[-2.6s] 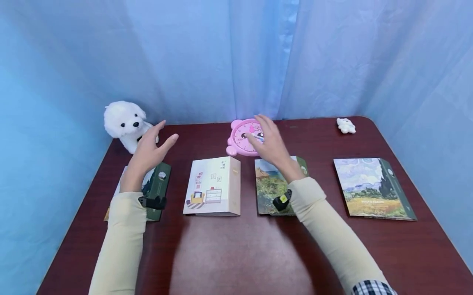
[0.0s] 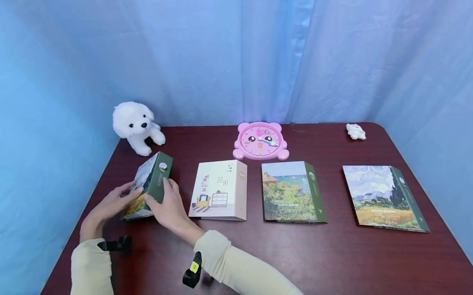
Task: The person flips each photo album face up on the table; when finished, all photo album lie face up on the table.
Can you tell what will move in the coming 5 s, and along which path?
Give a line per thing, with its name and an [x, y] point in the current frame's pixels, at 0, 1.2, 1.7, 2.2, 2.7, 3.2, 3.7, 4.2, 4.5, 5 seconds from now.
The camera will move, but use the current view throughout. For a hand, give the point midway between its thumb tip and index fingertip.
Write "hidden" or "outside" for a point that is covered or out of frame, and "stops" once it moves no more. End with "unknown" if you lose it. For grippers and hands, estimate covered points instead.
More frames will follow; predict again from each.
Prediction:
wheat field painting photo album: [148, 186] [137, 180] [131, 182] [131, 186] [131, 189] [130, 189] stops
left hand: [144, 184] [129, 172] [118, 175] [115, 181] [115, 184] [112, 183] [119, 169] [155, 164] [177, 172] [202, 183]
right hand: [161, 184] [146, 181] [144, 192] [147, 197] [148, 199] [148, 198] [161, 174] [206, 161] [230, 169] [240, 181]

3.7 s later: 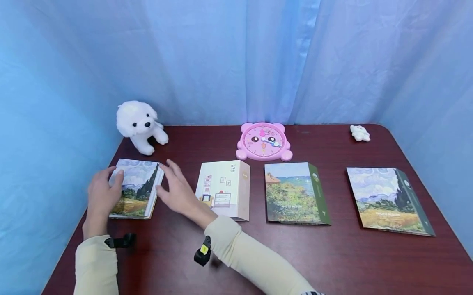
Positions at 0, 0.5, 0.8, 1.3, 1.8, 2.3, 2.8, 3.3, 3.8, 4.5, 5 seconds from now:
cream photo album with room illustration: [222, 189] [222, 189] [222, 189] [220, 190] [223, 188] [228, 184] [230, 182] [235, 179] [222, 179] [206, 181] [202, 185]
left hand: [122, 168] [159, 164] [180, 171] [205, 183] [213, 184] [222, 182] [226, 177] [231, 168] [219, 163] [206, 165] [194, 170]
right hand: [164, 174] [209, 161] [233, 169] [243, 182] [245, 181] [244, 173] [251, 171] [249, 166] [234, 165] [219, 173] [218, 182]

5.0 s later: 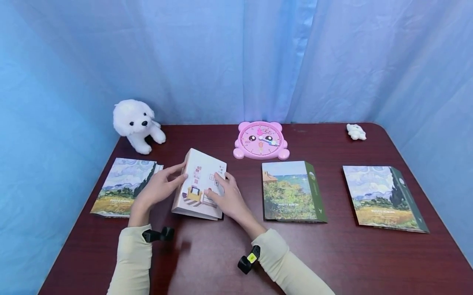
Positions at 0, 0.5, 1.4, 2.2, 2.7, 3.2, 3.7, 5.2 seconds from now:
green seaside cottage photo album: [293, 191] [293, 191] [293, 191] [293, 191] [293, 191] [293, 191] [295, 190] [311, 184]
left hand: [191, 169] [188, 173] [184, 175] [213, 166] [251, 176] [266, 182] [275, 186] [299, 177]
right hand: [215, 181] [215, 185] [214, 187] [248, 171] [287, 172] [307, 180] [311, 178] [321, 165]

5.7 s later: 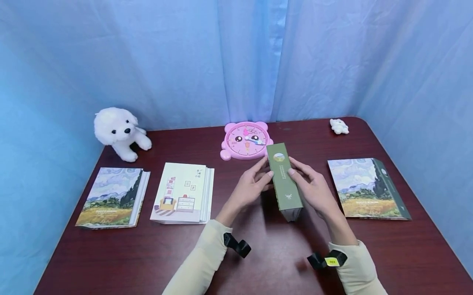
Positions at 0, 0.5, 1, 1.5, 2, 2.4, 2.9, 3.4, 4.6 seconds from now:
green seaside cottage photo album: [285, 180] [270, 184] [269, 188] [273, 191] [270, 191] stops
left hand: [275, 163] [267, 168] [259, 173] [256, 176] [252, 178] [248, 179] [247, 173] [276, 172] [340, 189]
right hand: [292, 163] [280, 173] [278, 179] stops

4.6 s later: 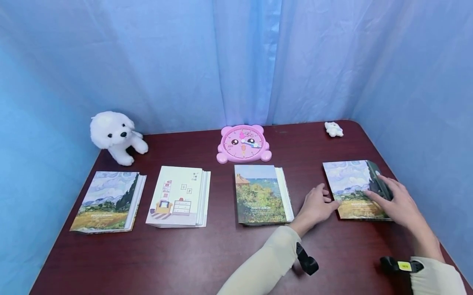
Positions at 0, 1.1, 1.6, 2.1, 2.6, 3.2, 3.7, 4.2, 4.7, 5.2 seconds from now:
wheat field painting photo album: [360, 190] [364, 187] [364, 186] [364, 184] [366, 182] [363, 178] [349, 177] [328, 181] [333, 185] [334, 187]
left hand: [335, 191] [339, 203] [349, 192] [351, 190] [351, 189] [355, 175] [344, 169] [332, 172] [324, 176] [320, 178]
right hand: [375, 182] [389, 180] [391, 178] unknown

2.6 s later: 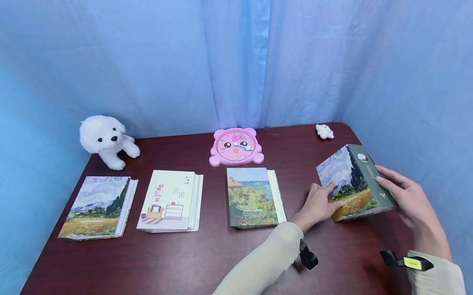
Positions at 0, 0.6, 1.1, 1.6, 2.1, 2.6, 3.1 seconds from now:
wheat field painting photo album: [355, 184] [352, 179] [338, 179] [319, 183] [323, 187] [325, 189] [327, 188]
left hand: [342, 190] [344, 176] [334, 171] [322, 174] [315, 177] [311, 180] [311, 180]
right hand: [378, 171] [368, 169] [348, 172] [332, 180] stops

